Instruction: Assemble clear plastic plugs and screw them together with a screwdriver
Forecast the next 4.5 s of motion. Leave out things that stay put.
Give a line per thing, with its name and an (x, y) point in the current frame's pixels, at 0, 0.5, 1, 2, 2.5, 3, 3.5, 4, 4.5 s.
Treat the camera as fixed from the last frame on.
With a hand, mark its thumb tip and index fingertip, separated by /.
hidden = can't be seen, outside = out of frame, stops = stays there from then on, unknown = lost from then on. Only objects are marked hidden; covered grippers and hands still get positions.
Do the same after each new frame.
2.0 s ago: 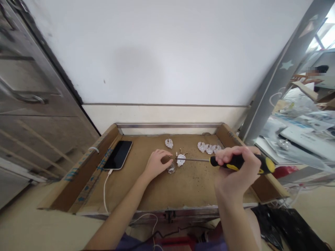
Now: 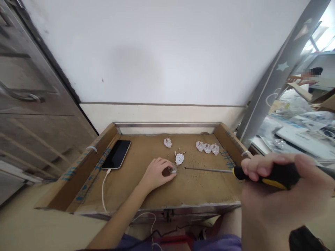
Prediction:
black and yellow screwdriver: (254, 174) (255, 178) (251, 177) (250, 172) (245, 166) (224, 134) (217, 132) (216, 132) (214, 133)
clear plastic plug cover: (173, 170) (187, 172) stops
left hand: (175, 174)/(173, 170) (190, 179)/(189, 176) stops
right hand: (293, 159)/(281, 166) (294, 160)/(289, 172) (285, 156)/(283, 168) (282, 151)/(280, 163) (265, 141)/(263, 155) (245, 111)/(229, 108) (220, 122)/(215, 106) (215, 123)/(217, 117) (215, 131)/(214, 124)

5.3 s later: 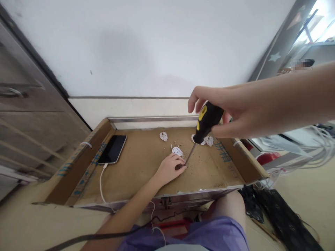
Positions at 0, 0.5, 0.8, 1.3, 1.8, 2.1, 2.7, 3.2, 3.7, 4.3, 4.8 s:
black and yellow screwdriver: (204, 125) (202, 126) (202, 127) (202, 125) (204, 124) (209, 128) (201, 129) (202, 130) (202, 126) (194, 123) (207, 121)
right hand: (214, 91)/(218, 94) (190, 125)/(201, 110) (199, 134)/(193, 110) (203, 140)/(193, 113) (196, 129)/(206, 115) (199, 120)/(221, 110) (198, 132)/(205, 121) (195, 128)/(204, 123) (196, 116)/(208, 117) (175, 108)/(176, 105) (205, 86)/(213, 97)

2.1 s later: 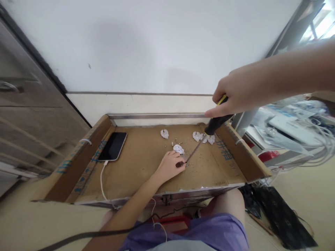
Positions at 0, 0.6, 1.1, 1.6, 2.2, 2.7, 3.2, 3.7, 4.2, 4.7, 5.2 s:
black and yellow screwdriver: (213, 125) (205, 126) (205, 127) (205, 123) (197, 120) (211, 118) (206, 119) (203, 117) (201, 118) (203, 117) (244, 114)
left hand: (184, 164)/(184, 166) (184, 164)/(184, 166) (184, 164)/(184, 165) (184, 164)/(184, 166) (184, 164)/(182, 166) (185, 164)/(185, 166) (123, 138)/(113, 129) (125, 139)/(113, 129) (181, 153)/(183, 149) (184, 157)/(186, 153) (182, 158)/(183, 157)
right hand: (203, 117)/(227, 106) (202, 129)/(210, 118) (199, 124)/(208, 119) (200, 112)/(213, 114) (178, 104)/(180, 101) (212, 80)/(220, 92) (205, 82)/(213, 98) (202, 82)/(212, 97) (196, 81)/(212, 97) (215, 73)/(211, 95) (240, 116)/(239, 117)

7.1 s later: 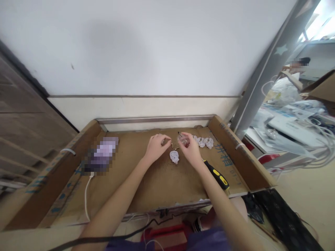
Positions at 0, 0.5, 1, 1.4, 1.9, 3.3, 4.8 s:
clear plastic plug cover: (183, 140) (176, 139) (174, 141) (174, 142) (174, 140) (178, 139) (177, 138)
right hand: (179, 140)/(181, 135) (175, 140)/(176, 136) (173, 141)/(173, 139) (174, 140)/(173, 139) (176, 139)/(174, 138) (179, 138)/(177, 136) (181, 137)/(179, 135)

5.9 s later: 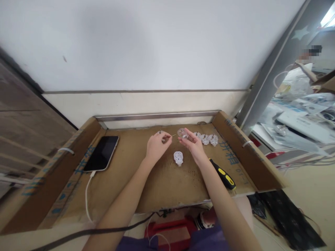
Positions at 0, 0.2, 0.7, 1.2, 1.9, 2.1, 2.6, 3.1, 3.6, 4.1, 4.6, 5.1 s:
clear plastic plug cover: (182, 134) (179, 138) (178, 139) (177, 139) (177, 139) (177, 139) (177, 140) (178, 142) (182, 142) (189, 139) (181, 138) (176, 137)
white plastic plug base: (178, 158) (178, 158) (178, 158) (178, 158) (178, 158) (178, 158) (178, 158) (178, 158) (178, 158) (180, 150) (171, 140) (172, 134)
left hand: (171, 139)/(171, 139) (171, 139)/(173, 138) (172, 139)/(174, 138) (171, 138)/(172, 137) (173, 137)/(174, 136) (172, 137)/(173, 137) (174, 137)/(172, 133) (178, 140)/(177, 136) (179, 141)/(178, 136) (180, 156)/(179, 149) (173, 145)/(172, 137) (172, 138)/(174, 132)
right hand: (184, 134)/(182, 130) (180, 136)/(178, 133) (178, 138)/(176, 134) (177, 139)/(175, 135) (179, 138)/(176, 133) (179, 138)/(176, 133) (181, 136)/(176, 134) (180, 136)/(175, 136) (184, 134)/(178, 136) (190, 132)/(188, 130) (181, 138)/(181, 134) (178, 140)/(178, 136)

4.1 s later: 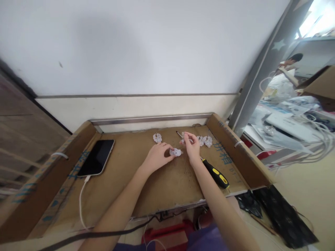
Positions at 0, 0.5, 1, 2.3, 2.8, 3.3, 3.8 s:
clear plastic plug cover: (185, 142) (176, 140) (171, 140) (169, 142) (171, 143) (172, 140) (172, 140)
white plastic plug base: (175, 152) (167, 143) (168, 137) (167, 139) (171, 140) (172, 137) (172, 137)
left hand: (176, 158)/(175, 151) (169, 147)/(168, 140) (168, 140)/(169, 135) (168, 139)/(168, 137) (168, 141)/(169, 138) (170, 142)/(171, 139) (170, 142)/(170, 135)
right hand: (185, 134)/(184, 133) (176, 140)/(177, 137) (174, 142)/(173, 138) (169, 145)/(170, 139) (174, 141)/(172, 140) stops

